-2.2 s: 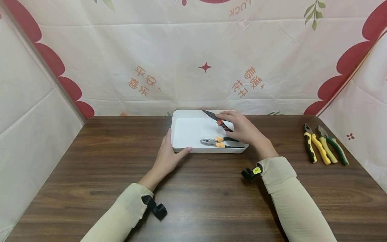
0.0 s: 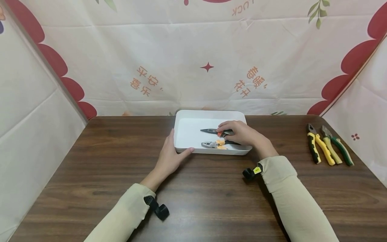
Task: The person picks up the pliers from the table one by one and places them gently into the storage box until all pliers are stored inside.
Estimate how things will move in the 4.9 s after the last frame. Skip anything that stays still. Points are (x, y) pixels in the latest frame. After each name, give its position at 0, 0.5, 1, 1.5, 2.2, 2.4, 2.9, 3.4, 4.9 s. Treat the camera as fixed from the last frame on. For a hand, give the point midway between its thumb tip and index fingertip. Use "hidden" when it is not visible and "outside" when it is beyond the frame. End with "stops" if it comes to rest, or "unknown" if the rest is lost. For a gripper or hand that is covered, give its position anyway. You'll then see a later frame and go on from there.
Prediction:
right hand: (226, 135) (226, 133) (235, 130) (261, 126) (286, 119) (290, 118) (306, 117) (314, 121) (320, 141)

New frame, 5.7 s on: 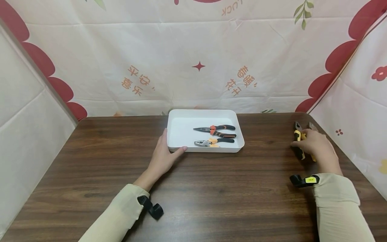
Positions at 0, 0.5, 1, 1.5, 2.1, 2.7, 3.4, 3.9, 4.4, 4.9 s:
yellow and black pliers: (301, 138) (299, 138) (299, 138) (297, 138) (296, 136) (294, 129) (291, 120) (283, 115) (268, 106) (249, 89)
right hand: (305, 138) (303, 135) (300, 136) (299, 135) (299, 133) (298, 125) (295, 117) (288, 112) (277, 104) (261, 89)

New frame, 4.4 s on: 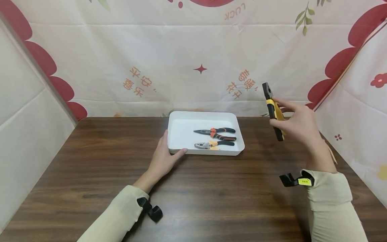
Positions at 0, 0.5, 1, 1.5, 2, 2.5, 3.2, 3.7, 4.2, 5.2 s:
yellow and black pliers: (274, 111) (259, 96) (249, 95) (234, 104) (227, 108) (220, 115) (216, 121) (215, 124) (214, 126) (213, 130)
right hand: (277, 108) (263, 93) (253, 93) (239, 104) (231, 111) (226, 116) (222, 122) (220, 126) (219, 130) (218, 133)

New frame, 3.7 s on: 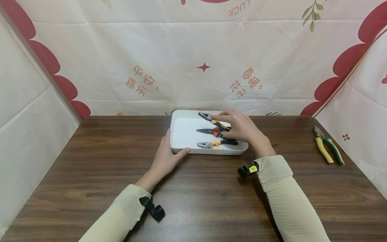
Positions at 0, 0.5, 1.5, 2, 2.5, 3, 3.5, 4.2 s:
right hand: (223, 125) (222, 129) (221, 133) (222, 133) (222, 130) (230, 123) (256, 124) (293, 121)

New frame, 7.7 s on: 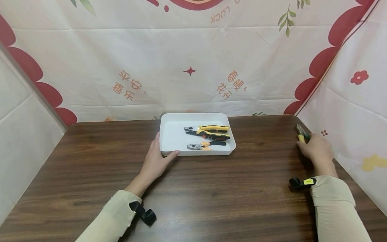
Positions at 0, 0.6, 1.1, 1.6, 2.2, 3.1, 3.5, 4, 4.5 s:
green and yellow pliers: (305, 138) (304, 138) (303, 138) (302, 136) (301, 129) (305, 114) (303, 110) (296, 105) (280, 100)
right hand: (312, 140) (312, 137) (310, 135) (310, 132) (307, 126) (310, 113) (307, 108) (300, 105) (283, 99)

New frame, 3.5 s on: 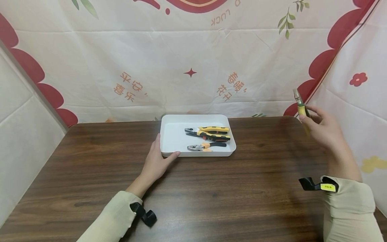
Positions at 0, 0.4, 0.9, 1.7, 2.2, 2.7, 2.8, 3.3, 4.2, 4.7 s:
green and yellow pliers: (303, 111) (296, 107) (280, 101) (244, 102) (231, 110) (223, 115) (222, 115) (218, 120) (208, 131) (205, 137)
right hand: (307, 110) (300, 107) (283, 101) (248, 102) (236, 113) (229, 117) (228, 118) (223, 123) (215, 133) (210, 141)

